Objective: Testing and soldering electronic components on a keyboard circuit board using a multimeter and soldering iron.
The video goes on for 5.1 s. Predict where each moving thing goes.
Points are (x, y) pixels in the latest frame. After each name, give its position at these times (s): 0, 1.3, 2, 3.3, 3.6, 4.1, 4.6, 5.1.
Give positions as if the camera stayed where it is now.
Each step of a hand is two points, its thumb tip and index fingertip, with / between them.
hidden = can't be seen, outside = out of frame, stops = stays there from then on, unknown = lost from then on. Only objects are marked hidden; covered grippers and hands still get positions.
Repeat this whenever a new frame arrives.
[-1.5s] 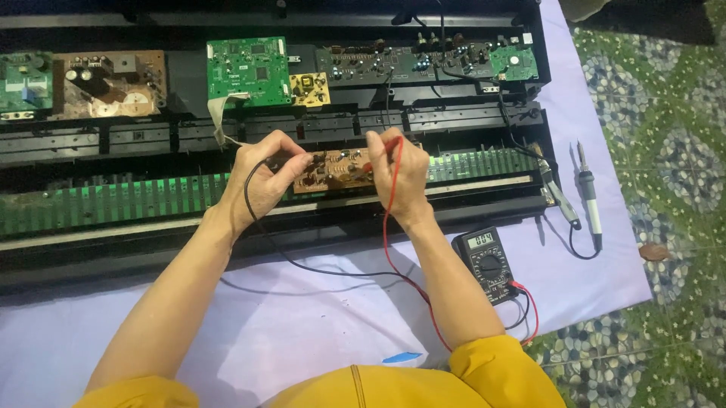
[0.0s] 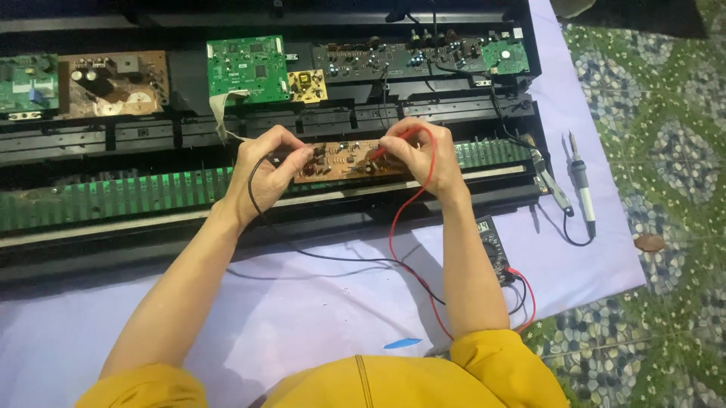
black multimeter probe: (290, 152) (335, 193) (333, 191) (332, 189) stops
red multimeter probe: (383, 148) (384, 189) (382, 183) (380, 182) (380, 184) stops
left hand: (311, 150)/(308, 150) (339, 212)/(342, 195) (340, 217)/(340, 195) (337, 209)/(335, 197) stops
right hand: (379, 142)/(385, 145) (381, 201)/(381, 189) (380, 203)/(376, 184) (380, 204)/(375, 184) (380, 205)/(375, 186) (387, 206)/(380, 189) stops

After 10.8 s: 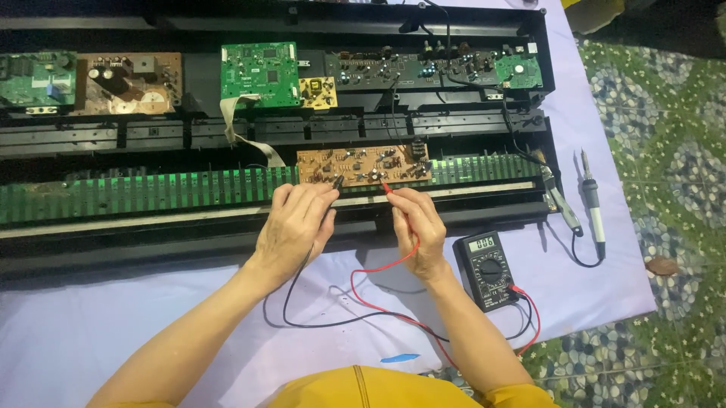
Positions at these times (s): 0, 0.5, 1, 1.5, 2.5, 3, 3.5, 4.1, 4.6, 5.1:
black multimeter probe: (337, 185) (330, 192) (314, 199) (309, 191) (304, 186) (308, 189) (309, 186) (305, 190) (310, 191) (302, 193)
left hand: (337, 208)/(341, 190) (326, 210)/(332, 200) (316, 208)/(320, 203) (309, 203)/(313, 197) (305, 198)/(309, 193) (311, 201)/(313, 197) (311, 200)/(313, 194) (306, 201)/(308, 199) (312, 202)/(314, 200) (296, 201)/(301, 202)

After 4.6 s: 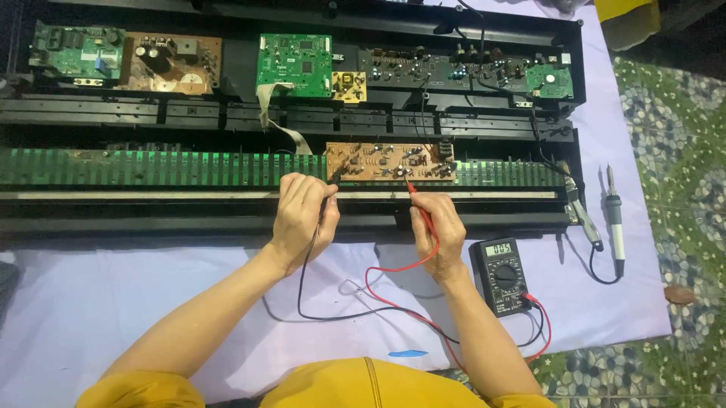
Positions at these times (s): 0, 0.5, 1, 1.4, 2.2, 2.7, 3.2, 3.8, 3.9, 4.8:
red multimeter probe: (412, 189) (412, 190) (411, 190) (412, 190) (412, 190) (412, 190) (412, 190) (414, 190) (419, 189) (438, 192)
left hand: (336, 194)/(338, 191) (320, 191)/(325, 193) (321, 191)/(326, 193) (321, 191)/(325, 195) (320, 191)/(325, 194) (321, 191)/(326, 193) (321, 191)/(326, 194) (324, 192)/(329, 193) (320, 194)/(327, 194) (348, 201)/(350, 192)
right hand: (413, 204)/(410, 196) (413, 204)/(410, 196) (413, 203)/(409, 196) (413, 204)/(409, 198) (414, 204)/(410, 197) (414, 204)/(409, 197) (414, 204)/(409, 196) (414, 203)/(410, 196) (421, 203)/(417, 195) (440, 201)/(436, 197)

